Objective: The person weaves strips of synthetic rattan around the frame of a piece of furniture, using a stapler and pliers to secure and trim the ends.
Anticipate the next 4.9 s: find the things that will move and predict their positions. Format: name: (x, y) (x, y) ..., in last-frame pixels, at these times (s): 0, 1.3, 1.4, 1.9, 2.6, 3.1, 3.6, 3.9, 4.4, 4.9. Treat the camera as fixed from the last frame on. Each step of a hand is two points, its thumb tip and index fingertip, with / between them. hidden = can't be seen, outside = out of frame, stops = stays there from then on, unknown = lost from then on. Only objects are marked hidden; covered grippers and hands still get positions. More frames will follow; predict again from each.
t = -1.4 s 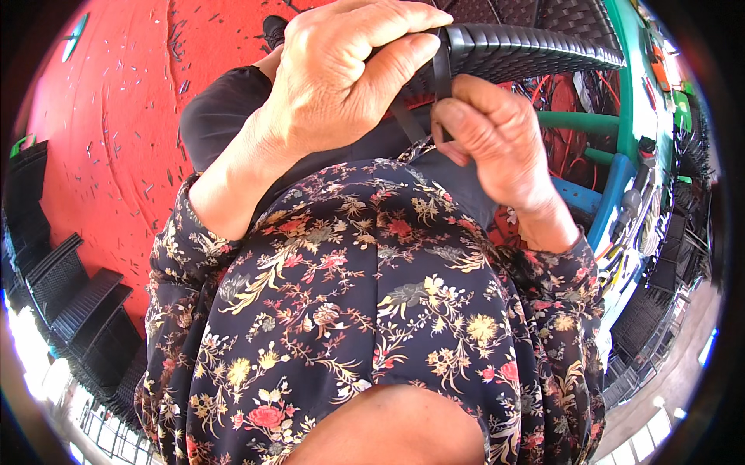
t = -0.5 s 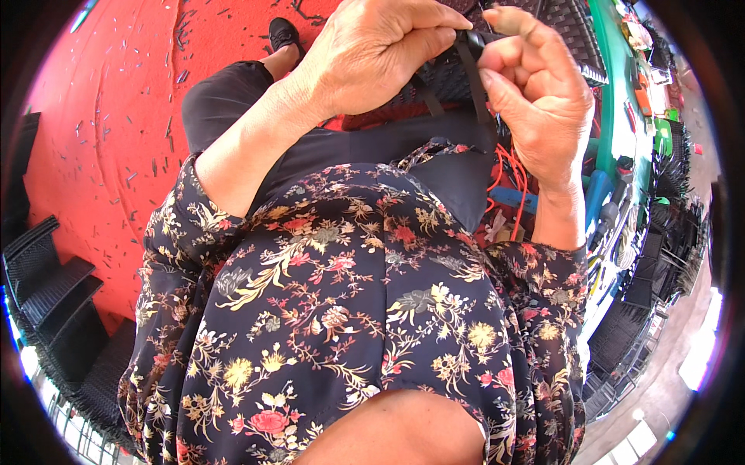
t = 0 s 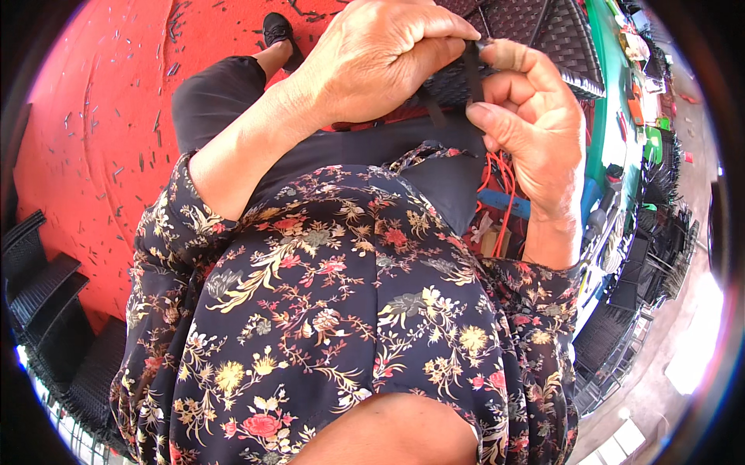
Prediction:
black synthetic rattan strip: (474, 76) (483, 51) (471, 55) (501, 43) (504, 39) (503, 40) (486, 28) (481, 33) (473, 33) (474, 31)
left hand: (449, 44)/(470, 35) (461, 30)/(477, 17) (464, 29)/(482, 15) (466, 26)/(487, 12) (466, 26)/(482, 12) (464, 23)/(480, 9) (459, 22)/(474, 11) (456, 28)/(471, 17) stops
right hand: (465, 108)/(478, 49) (462, 56)/(493, 59) (449, 68)/(475, 63) (488, 52)/(538, 39) (487, 50)/(524, 39) (485, 46)/(526, 44) (488, 40)/(507, 22) (480, 44)/(493, 38) (479, 66)/(470, 46) (490, 42)/(484, 37)

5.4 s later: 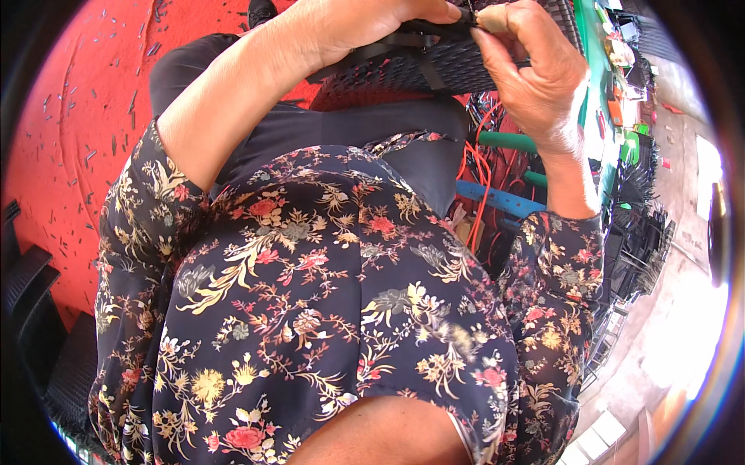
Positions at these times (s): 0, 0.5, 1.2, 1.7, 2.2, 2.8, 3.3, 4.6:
black synthetic rattan strip: (468, 20) hidden hidden (466, 45) (475, 86) (482, 147) (488, 148) (459, 96)
left hand: (444, 14)/outside (434, 13)/outside (438, 9)/(444, 1) (422, 44)/(447, 55) (430, 93)/(448, 99) (441, 141)/(448, 146) (456, 137)/(441, 129) (423, 87)/(406, 83)
right hand: (486, 26)/(488, 24) (461, 46)/(464, 31) (458, 65)/(466, 23) (475, 77)/(480, 38) (469, 139)/(487, 69) (468, 175)/(488, 119) (483, 171)/(501, 122) (473, 112)/(493, 64)

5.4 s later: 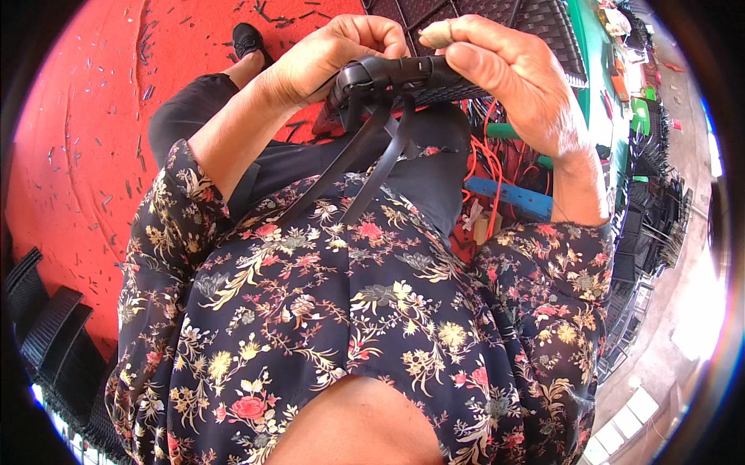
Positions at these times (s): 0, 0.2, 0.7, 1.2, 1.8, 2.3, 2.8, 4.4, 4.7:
black synthetic rattan strip: (417, 60) (411, 55) (417, 65) (412, 78) (420, 93) (418, 95) (407, 86) (437, 135) (435, 167)
left hand: (390, 63)/(396, 62) (393, 59)/(408, 61) (400, 69)/(405, 77) (405, 82)/(402, 89) (418, 110)/(408, 112) (415, 108)/(406, 107) (410, 97)/(399, 102) (448, 131)/(441, 134) (452, 180)/(444, 180)
right hand: (440, 54)/(429, 44) (431, 55)/(418, 52) (436, 71)/(431, 61) (421, 113)/(432, 69) (422, 112)/(464, 115) (415, 108)/(455, 118) (402, 93)/(423, 107) (450, 182)/(468, 134) (462, 216)/(481, 164)

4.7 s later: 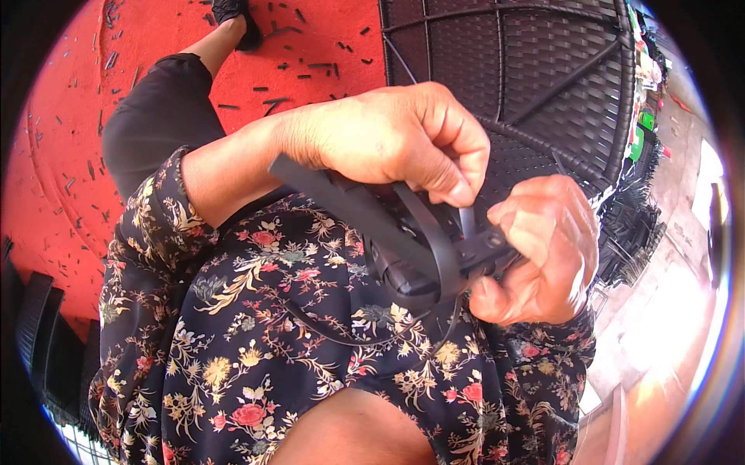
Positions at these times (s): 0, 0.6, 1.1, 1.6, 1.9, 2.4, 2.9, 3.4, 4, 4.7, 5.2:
black synthetic rattan strip: (467, 219) (403, 14) (403, 14) (403, 14) (403, 14) (403, 14) hidden hidden hidden hidden hidden
black synthetic rattan strip: (448, 331) (448, 331) (448, 331) (448, 331) (439, 224) (595, 231) (560, 236) (605, 258) (666, 289) (548, 299) (553, 369)
left hand: (465, 213)/(456, 209) (386, 79)/(383, 83) (152, 395)/(247, 368) outside outside/(428, 424) (424, 197)/(442, 175) (446, 76)/(424, 72) (477, 66)/(460, 71) (481, 82)/(464, 81) (507, 232)/(485, 223) (483, 316)/(493, 299)
right hand: (476, 263)/(504, 217) (469, 285)/(534, 147) (606, 206)/(585, 103) (469, 201)/(498, 169) (434, 130)/(430, 119) (543, 133)/(524, 113) (566, 162)/(524, 157) (583, 136)/(551, 186) (667, 105)/(606, 120) (570, 341)/(564, 336) (537, 397)/(542, 401)

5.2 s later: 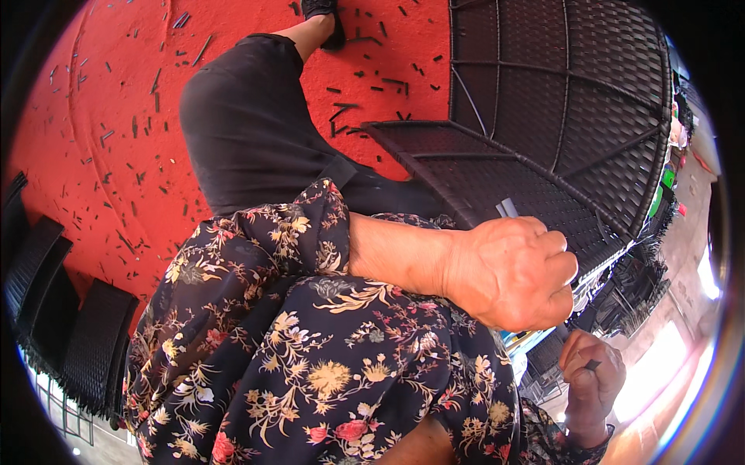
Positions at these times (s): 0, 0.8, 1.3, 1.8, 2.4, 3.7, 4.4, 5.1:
black synthetic rattan strip: (576, 349) (604, 324) (601, 325) (600, 343) (610, 229) (598, 160) (512, 102) (503, 93)
left hand: (521, 305)/(534, 286) (526, 347)/(522, 325) (515, 363)/(526, 344) (522, 366)/(525, 347) (513, 210)/(532, 192) (495, 151)/(508, 146) (479, 139)/(499, 135) (477, 131)/(515, 119)
right hand: (571, 367)/(571, 376) (645, 339)/(619, 339) (631, 331)/(609, 320) (622, 356)/(610, 339) (620, 233)/(608, 209) (564, 153)/(569, 144) (504, 64)/(528, 81) (501, 64)/(492, 35)

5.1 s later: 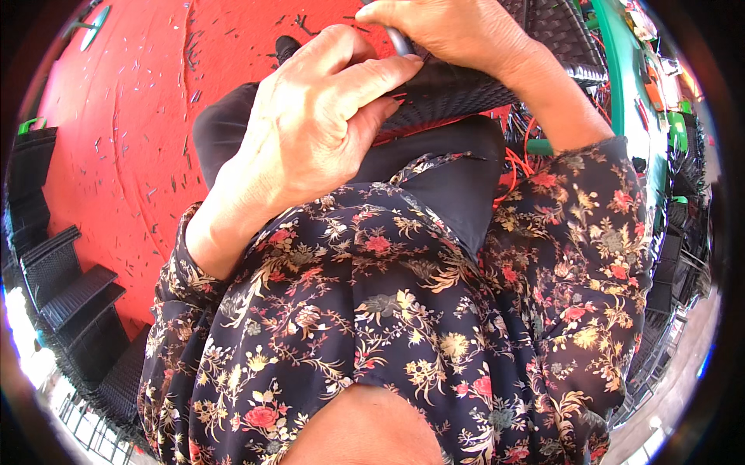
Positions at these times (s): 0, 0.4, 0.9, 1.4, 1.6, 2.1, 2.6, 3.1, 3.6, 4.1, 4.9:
black synthetic rattan strip: (399, 41) (410, 47) (420, 58) (439, 73) (441, 66) (432, 75) (421, 87) (489, 119) (487, 102) (462, 44) (394, 29)
left hand: (376, 100)/(413, 63) (384, 115)/(422, 67) (396, 135)/(436, 77) (414, 129)/(457, 74) (421, 125)/(466, 67) (413, 125)/(452, 69) (406, 107)/(435, 58) (442, 100)/(460, 48) (434, 104)/(436, 31) (427, 120)/(420, 30) (426, 310)/(439, 304)
right hand: (376, 9)/outside (419, 43)/(403, 39) (422, 57)/(405, 54) (443, 94)/(428, 86) (453, 85)/(434, 83) (442, 57)/(403, 36) (429, 103)/(432, 75) (473, 118)/(497, 97) (459, 89)/(478, 71) (437, 45)/(447, 29) (392, 41)/(408, 31)

